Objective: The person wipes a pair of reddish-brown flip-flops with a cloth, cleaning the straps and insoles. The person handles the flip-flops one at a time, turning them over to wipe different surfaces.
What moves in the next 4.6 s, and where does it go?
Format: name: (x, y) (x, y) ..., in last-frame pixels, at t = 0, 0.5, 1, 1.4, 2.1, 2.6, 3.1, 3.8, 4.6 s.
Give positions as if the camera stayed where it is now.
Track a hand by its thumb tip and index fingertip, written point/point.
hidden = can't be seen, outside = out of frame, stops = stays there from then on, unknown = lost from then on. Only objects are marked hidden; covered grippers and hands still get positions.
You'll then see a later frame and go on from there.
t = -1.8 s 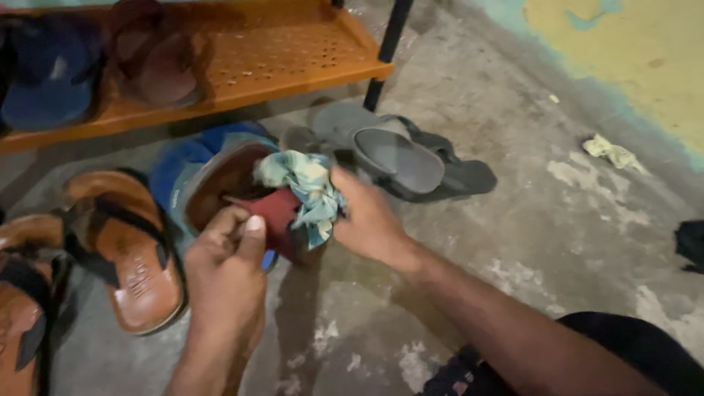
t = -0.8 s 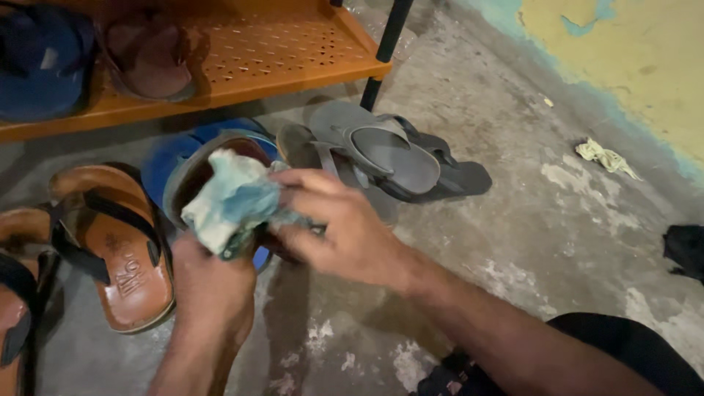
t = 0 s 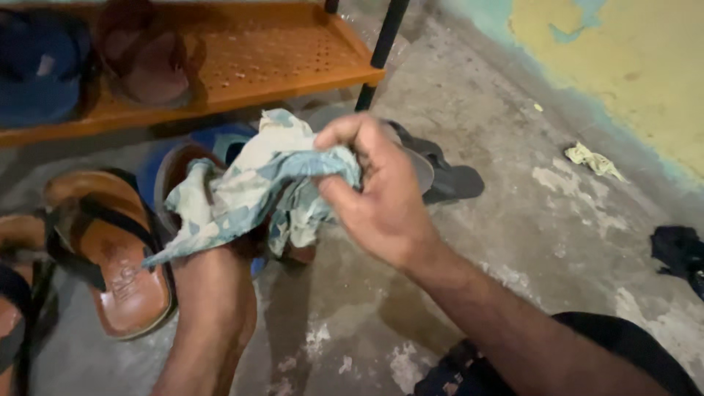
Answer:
reddish-brown flip-flop: (215, 198) (222, 209) (239, 211) (233, 203) (236, 222) (242, 227) (243, 220) (228, 213) (256, 201)
blue and white patterned cloth: (259, 187) (282, 257) (292, 238) (280, 220) (307, 229) (316, 259) (315, 246) (317, 228) (285, 221)
left hand: (206, 193)/(222, 177) (202, 200)/(241, 196) (215, 204)/(253, 198) (222, 206)/(262, 196) (216, 217)/(225, 216) (216, 218)/(228, 224) (228, 212)/(243, 215) (232, 204)/(230, 221) (278, 235)/(256, 222)
right hand: (311, 177)/(308, 139) (301, 284)/(289, 256) (304, 272)/(295, 246) (299, 240)/(287, 221) (297, 250)/(292, 230) (324, 264)/(314, 250) (322, 255)/(315, 241) (334, 208)/(326, 201) (312, 239)/(298, 221)

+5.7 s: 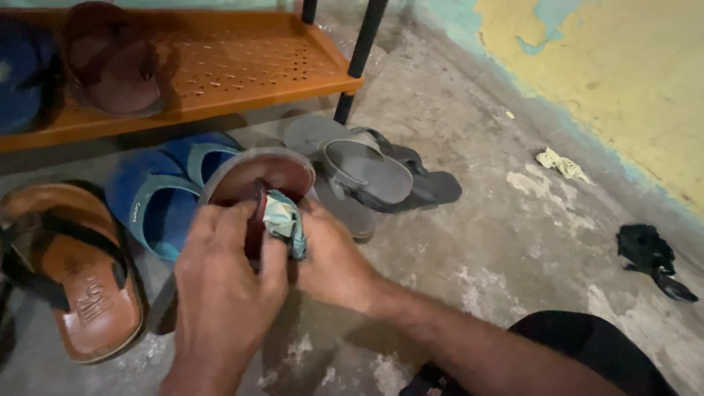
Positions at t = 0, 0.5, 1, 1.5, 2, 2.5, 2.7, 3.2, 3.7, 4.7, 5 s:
reddish-brown flip-flop: (259, 200) (252, 231) (233, 244) (173, 263) (181, 267) (173, 261) (172, 259) (194, 267) (181, 259) (187, 235) (177, 238)
blue and white patterned cloth: (284, 222) (300, 237) (293, 252) (280, 261) (301, 205) (311, 189) (325, 175) (339, 139) (268, 238) (279, 228) (286, 233)
left hand: (269, 230)/(252, 202) (237, 233)/(259, 249) (231, 234)/(247, 235) (202, 249)/(201, 251) (189, 252)/(198, 252) (175, 248)/(187, 246) (180, 248)/(184, 243) (235, 246)/(223, 261) (238, 247)/(171, 267) (252, 232)/(174, 230) (227, 233)/(146, 240)
right hand: (274, 252)/(268, 207) (290, 243)/(284, 231) (281, 260)/(275, 242) (275, 277)/(274, 256) (318, 198)/(329, 181) (348, 161)/(364, 154) (359, 156)/(370, 150) (369, 136)/(385, 106) (301, 254)/(268, 219) (288, 254)/(264, 228) (325, 243)/(302, 215)

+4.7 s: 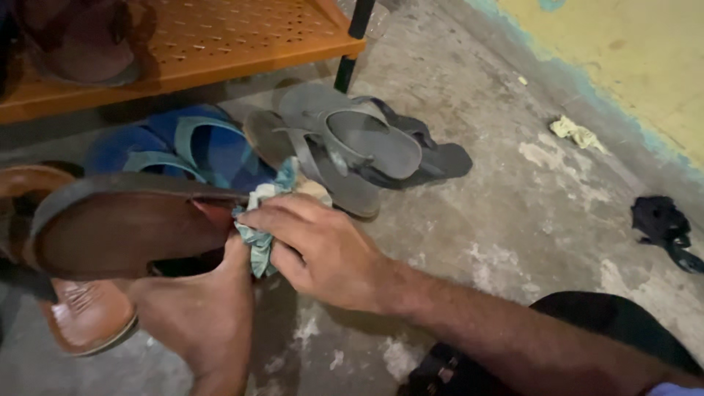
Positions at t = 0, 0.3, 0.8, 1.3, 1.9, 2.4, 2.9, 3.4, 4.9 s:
reddish-brown flip-flop: (160, 228) (150, 231) (152, 235) (196, 207) (204, 171) (123, 201) (195, 272) (190, 258) (232, 263)
blue and white patterned cloth: (267, 218) (278, 222) (277, 214) (289, 178) (243, 179) (291, 142) (287, 250) (272, 245) (275, 235)
left hand: (237, 223)/(144, 222) (208, 224)/(114, 234) (221, 222)/(128, 239) (176, 223)/(139, 227) (196, 219)/(158, 187) (97, 227)/(101, 209) (184, 304)/(181, 288) (148, 304)/(136, 279) (150, 288)/(154, 277)
right hand: (279, 247)/(251, 219) (322, 233)/(296, 202) (284, 248)/(289, 187) (283, 214)/(293, 161) (261, 238)/(236, 193) (314, 160)/(309, 120) (303, 255)/(287, 219) (286, 306)/(257, 243) (302, 246)/(282, 229)

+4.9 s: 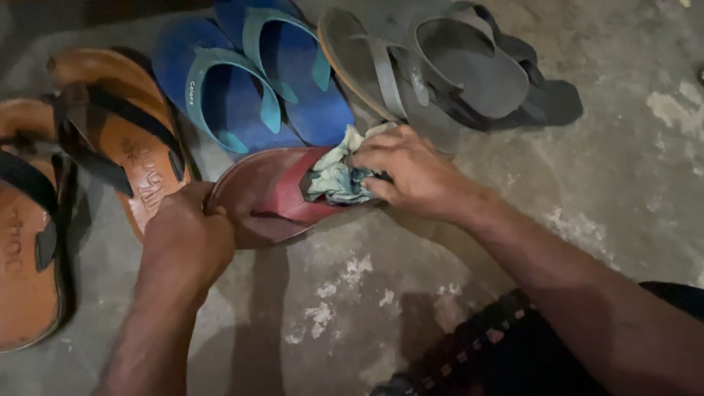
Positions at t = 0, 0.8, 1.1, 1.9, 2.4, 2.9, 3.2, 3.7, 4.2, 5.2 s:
reddish-brown flip-flop: (297, 192) (317, 194) (306, 196) (309, 196) (316, 196) (315, 197) (309, 205) (317, 200) (319, 199) (311, 203)
blue and white patterned cloth: (344, 171) (293, 201) (356, 170) (336, 180) (331, 187) (329, 199) (384, 179) (356, 178) (323, 202) (387, 175)
left hand: (217, 205)/(220, 193) (231, 210)/(236, 194) (230, 211)/(233, 199) (225, 209)/(229, 200) (226, 213)/(231, 201) (225, 210)/(230, 199) (226, 214)/(229, 203) (232, 209)/(239, 195) (229, 209)/(239, 191) (222, 205)/(225, 187)
right hand: (371, 189)/(353, 166) (350, 219)/(326, 219) (389, 182)/(379, 175) (366, 206)/(334, 196) (351, 210)/(321, 198) (347, 213)/(321, 197) (403, 191)/(398, 181) (391, 221)/(343, 187) (363, 219)/(331, 217) (408, 200)/(393, 193)

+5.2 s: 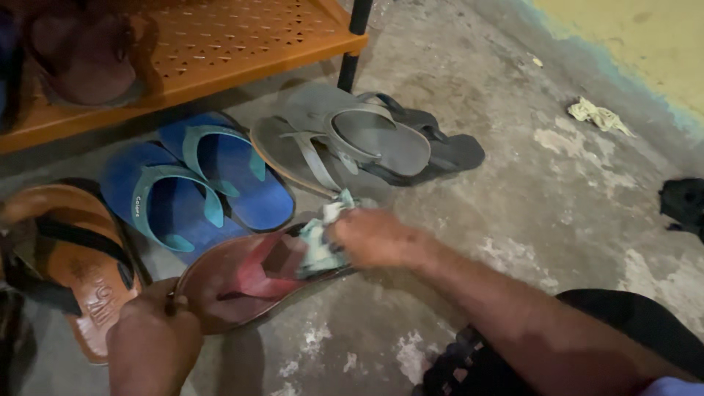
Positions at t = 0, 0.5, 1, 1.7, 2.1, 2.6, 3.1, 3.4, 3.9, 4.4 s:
reddish-brown flip-flop: (264, 275) (262, 273) (268, 268) (289, 255) (276, 258) (291, 271) (292, 258) (282, 263) (275, 253) (204, 256)
blue and white patterned cloth: (326, 234) (315, 238) (266, 177) (266, 260) (261, 257) (254, 258) (266, 231) (262, 234) (292, 193) (255, 201)
left hand: (178, 297)/(179, 279) (190, 302)/(188, 298) (186, 287)/(180, 271) (211, 267)/(207, 242) (197, 268)/(196, 245) (204, 268)/(201, 242) (205, 265)/(202, 238) (199, 269)/(194, 239) (187, 261)/(178, 239) (141, 277)/(140, 275)
right hand: (348, 252)/(335, 249) (340, 259)/(334, 246) (317, 200)/(307, 176) (337, 255)/(283, 224) (309, 286)/(265, 254) (265, 276)/(255, 259) (300, 223)/(282, 218) (295, 229)/(276, 213) (326, 184)/(314, 169) (287, 176)/(288, 169)

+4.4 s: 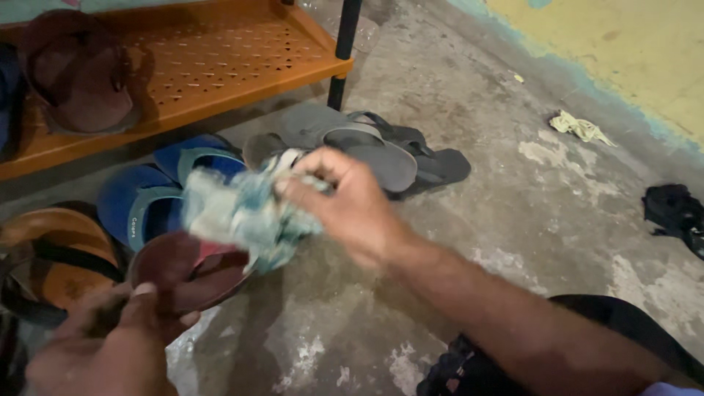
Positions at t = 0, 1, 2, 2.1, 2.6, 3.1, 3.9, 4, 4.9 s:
reddish-brown flip-flop: (204, 266) (233, 239) (246, 243) (249, 240) (242, 245) (252, 242) (237, 236) (242, 239) (176, 279)
blue and white patterned cloth: (251, 211) (248, 256) (287, 202) (255, 238) (260, 237) (250, 250) (222, 247) (225, 252) (254, 231)
left hand: (144, 286)/(143, 285) (191, 271)/(172, 262) (199, 267)/(174, 247) (197, 266)/(173, 245) (186, 271)/(174, 240) (187, 273)/(178, 243) (162, 267)/(154, 230) (164, 270)/(161, 232) (55, 308)/(41, 276)
right hand: (281, 187)/(281, 182) (283, 300)/(262, 279) (315, 228)/(290, 213) (306, 236)/(275, 227) (310, 240)/(277, 226) (307, 244)/(276, 232) (292, 277)/(255, 232) (286, 272)/(254, 239) (282, 258)/(266, 242)

